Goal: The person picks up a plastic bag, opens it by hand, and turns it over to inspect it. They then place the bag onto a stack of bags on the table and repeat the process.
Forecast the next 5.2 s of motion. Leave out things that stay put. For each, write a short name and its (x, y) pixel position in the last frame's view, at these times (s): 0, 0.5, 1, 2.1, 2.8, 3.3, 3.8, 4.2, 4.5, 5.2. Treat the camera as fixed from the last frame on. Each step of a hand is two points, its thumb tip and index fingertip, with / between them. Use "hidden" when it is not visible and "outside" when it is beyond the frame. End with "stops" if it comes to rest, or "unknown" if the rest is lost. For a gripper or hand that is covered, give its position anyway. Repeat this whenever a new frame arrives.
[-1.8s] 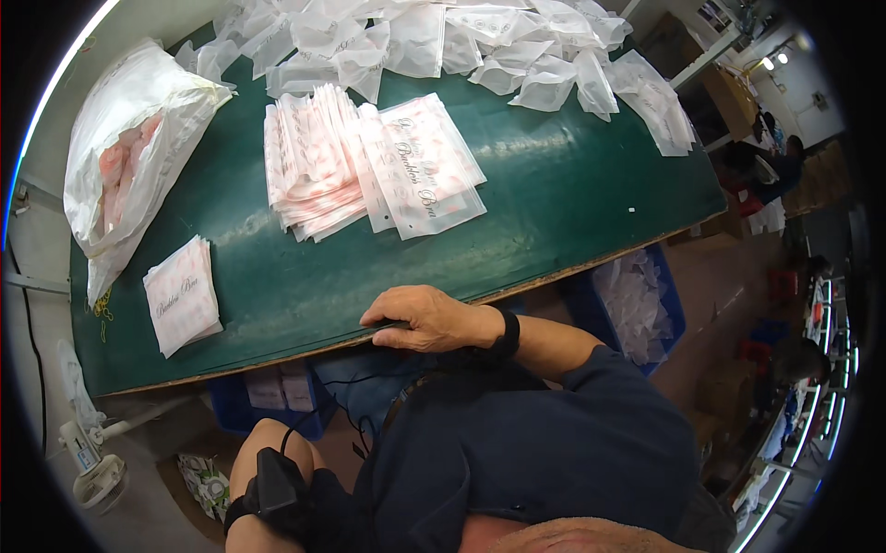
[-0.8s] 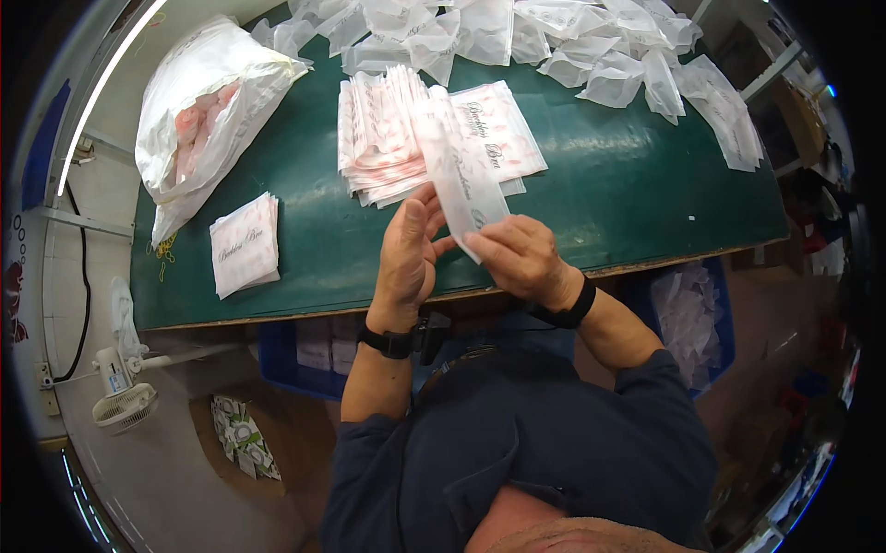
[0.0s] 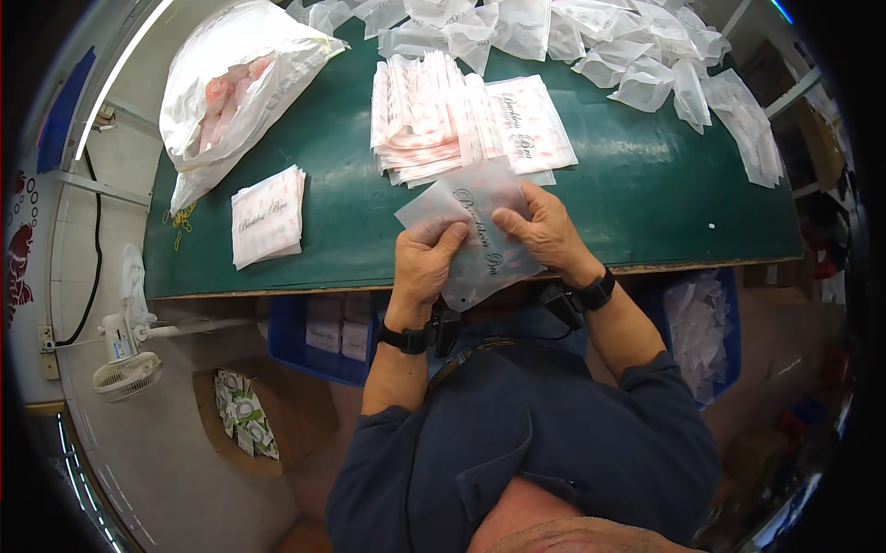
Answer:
frosted printed plastic bag: (472, 231) (476, 247) (471, 252) (464, 253) (466, 232) hidden hidden hidden hidden hidden
frosted printed plastic bag: (523, 126) (523, 126) (523, 126) (523, 126) (523, 126) (523, 126) (522, 121) (470, 193) (492, 223) (479, 230)
left hand: (462, 226)/(467, 218) (474, 250)/(475, 243) (458, 241)/(462, 237) (431, 240)/(436, 238) (400, 237)/(411, 240) (420, 228)/(419, 233) (435, 232)/(429, 234) (437, 191)/(438, 185) (477, 226)/(475, 222) (468, 234)/(471, 216)
right hand: (497, 211)/(491, 199) (487, 240)/(476, 237) (483, 241)/(481, 241) (478, 248)/(494, 250) (511, 218)/(521, 227) (532, 39)/(549, 48) (552, 124)/(564, 130) (531, 204)/(533, 206) (506, 215)/(503, 209) (471, 261)/(499, 253)

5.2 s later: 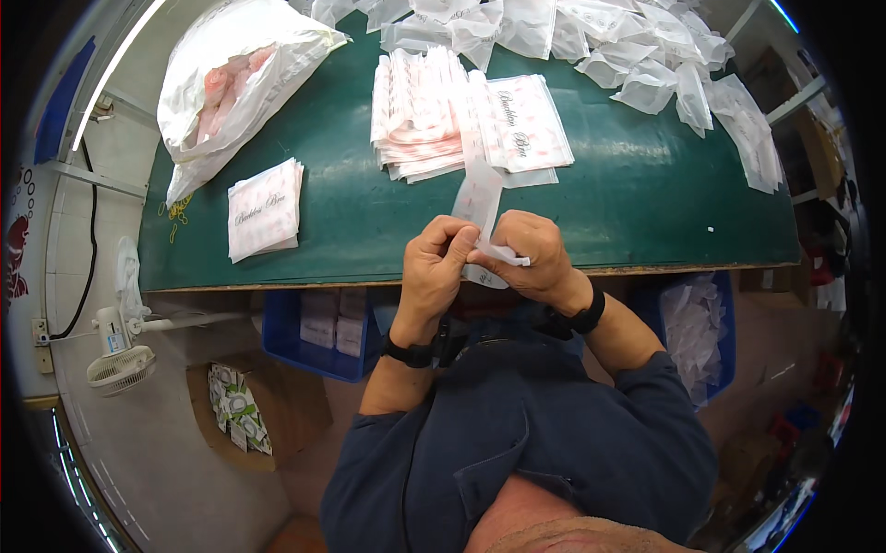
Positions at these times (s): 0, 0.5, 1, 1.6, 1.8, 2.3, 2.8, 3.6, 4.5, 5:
frosted printed plastic bag: (482, 228) (491, 249) (490, 269) (475, 264) (475, 269) (473, 269) (486, 273) (460, 284) (459, 259) outside
left hand: (470, 232)/(473, 214) (469, 251)/(482, 241) (463, 246)/(465, 245) (462, 247)/(463, 249) (463, 248)/(463, 249) (468, 251)/(465, 250) (477, 254)/(472, 257) (453, 258)/(455, 263) (422, 256)/(423, 254) (413, 244)/(412, 250)
right hand: (473, 259)/(501, 252) (480, 268)/(489, 257) (491, 255)/(500, 251) (469, 259)/(484, 262) (470, 254)/(484, 260) (472, 260)/(484, 263) (486, 246)/(494, 250) (479, 268)/(487, 263) (478, 267)/(491, 267) (544, 34)/(550, 41)

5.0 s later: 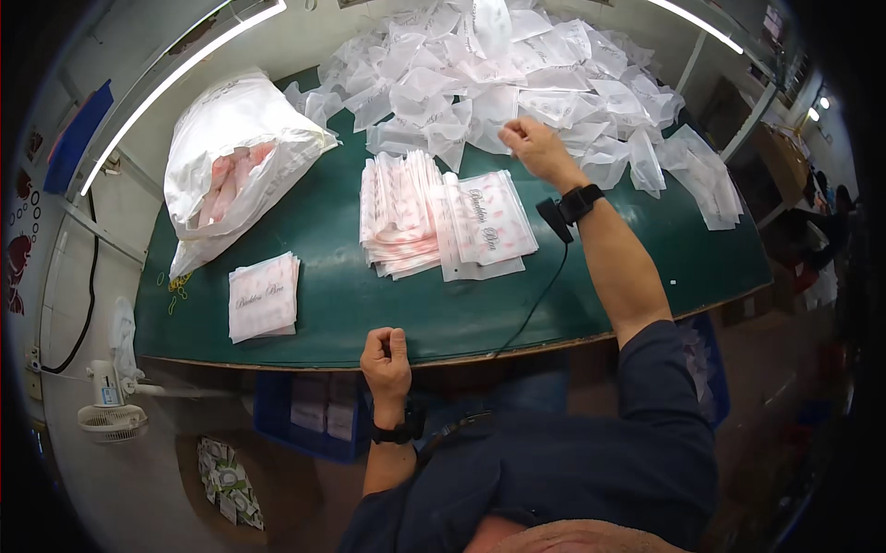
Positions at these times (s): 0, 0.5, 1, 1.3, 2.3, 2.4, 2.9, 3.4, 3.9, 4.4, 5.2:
frosted printed plastic bag: (491, 28) (521, 119) stops
frosted printed plastic bag: (489, 217) (482, 219) (486, 218) (494, 223) (460, 332) (458, 332) (463, 323) (456, 331) (442, 341) (436, 352) (430, 335)
left hand: (398, 331)/(397, 337) (408, 331)/(403, 338) (410, 332)/(405, 338) (411, 333)/(406, 338) (443, 325)/(445, 316) (446, 328)/(447, 317) (420, 322)/(415, 311) (444, 330)/(453, 319) (441, 338)/(437, 329) (431, 335)/(432, 334) (380, 325)/(397, 333)
right hand: (502, 131)/(509, 135) (498, 223)/(522, 214) (505, 218)/(524, 214) (522, 208)/(530, 211) (470, 320)/(462, 311) (470, 323)/(462, 313) (471, 320)/(467, 315) (449, 357)/(466, 350) (455, 347)/(458, 342) (449, 339)/(467, 344) (463, 314)/(465, 324)

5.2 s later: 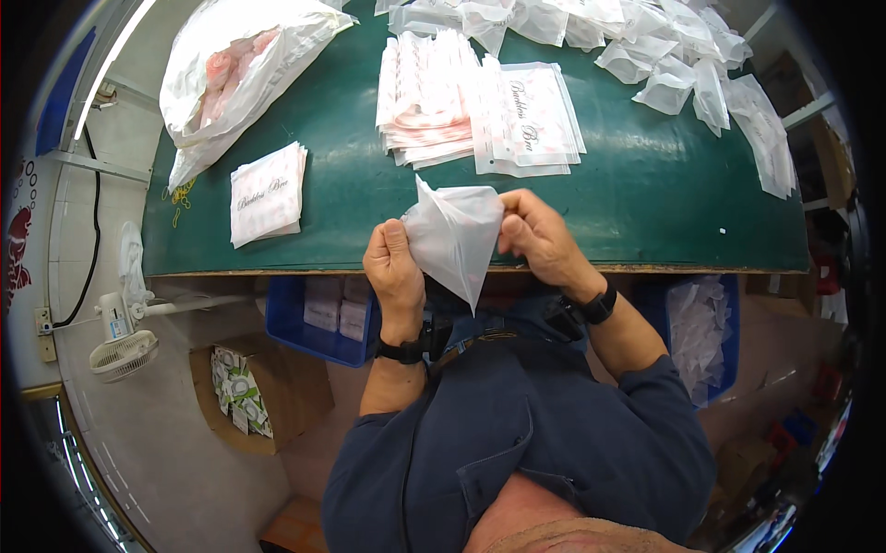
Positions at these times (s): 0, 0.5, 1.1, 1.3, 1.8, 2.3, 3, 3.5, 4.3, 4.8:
frosted printed plastic bag: (454, 238) (474, 209) (468, 237) (467, 256) (467, 241) (488, 264) (463, 204) (479, 226) (487, 209) (503, 266)
left hand: (395, 221)/(415, 232) (464, 237)/(456, 220) (452, 237)/(450, 238) (427, 234)/(429, 241) (414, 232)/(416, 236) (444, 250)/(444, 254) (438, 236)/(434, 235) (459, 245)/(452, 241) (424, 225)/(439, 231) (475, 253)/(466, 249)
right hand: (496, 216)/(497, 229) (502, 183)/(477, 198) (479, 246)/(491, 241) (488, 237)/(506, 242) (491, 217)/(506, 228) (487, 198)/(489, 206) (520, 152)/(530, 144) (478, 204)/(485, 164) (554, 150)/(554, 162) (480, 220)/(490, 210)

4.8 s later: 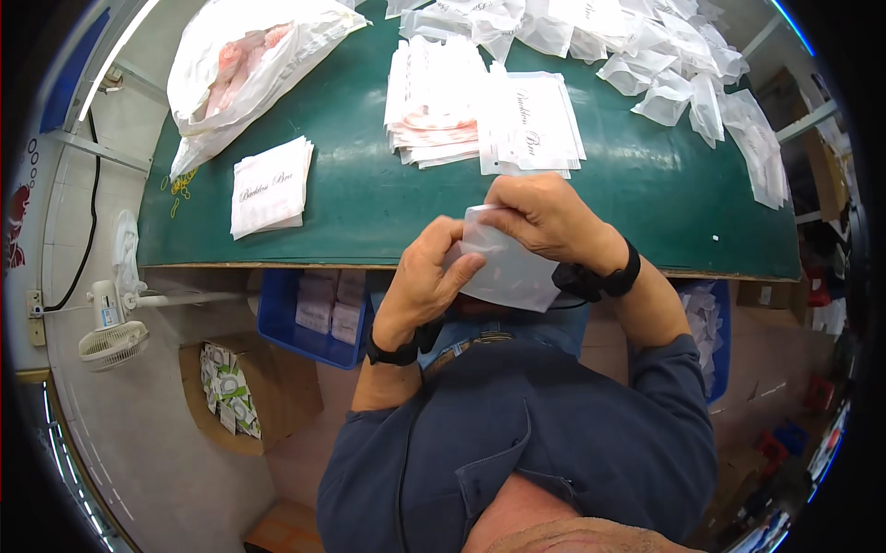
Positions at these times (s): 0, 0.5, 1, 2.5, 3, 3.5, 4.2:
frosted printed plastic bag: (508, 263) (484, 230) (468, 236) (280, 181) (270, 183) stops
left hand: (479, 250)/(470, 247) (438, 235)/(440, 237) (413, 241)/(416, 243) (248, 199)/(241, 192) (319, 198)/(314, 179) (479, 185)/(472, 165) (504, 142)/(494, 133)
right hand: (487, 217)/(497, 208) (512, 167)/(519, 180) (517, 170)/(517, 183) (309, 188)/(323, 176) (498, 151)/(516, 129) (502, 165)/(519, 154) (503, 178)/(518, 154)

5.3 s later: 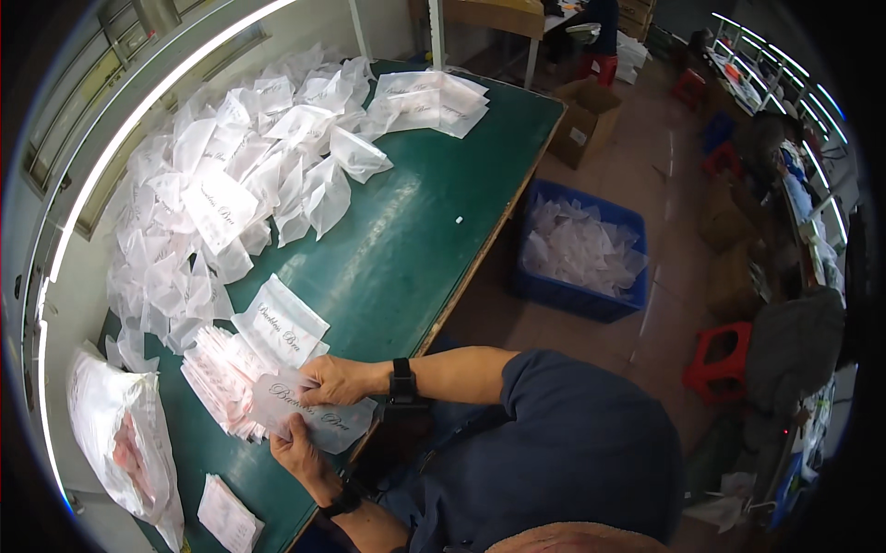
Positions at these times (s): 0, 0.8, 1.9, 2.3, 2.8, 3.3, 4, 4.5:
frosted printed plastic bag: (313, 411) (306, 421) (327, 437) (319, 440) (328, 455) (340, 464) (324, 457) (328, 461)
left hand: (292, 416)/(291, 408) (305, 426)/(291, 419) (300, 438)/(297, 432) (314, 442)/(303, 436) (311, 451)/(301, 446) (312, 452)/(307, 448) (318, 466)/(326, 464) (312, 468)/(310, 466)
right hand: (305, 406)/(305, 401) (304, 428)/(311, 422) (312, 427)/(312, 426) (317, 442)/(325, 430) (325, 449)/(330, 443) (319, 439)/(332, 434) (330, 453)/(347, 444) (331, 445)/(347, 435)

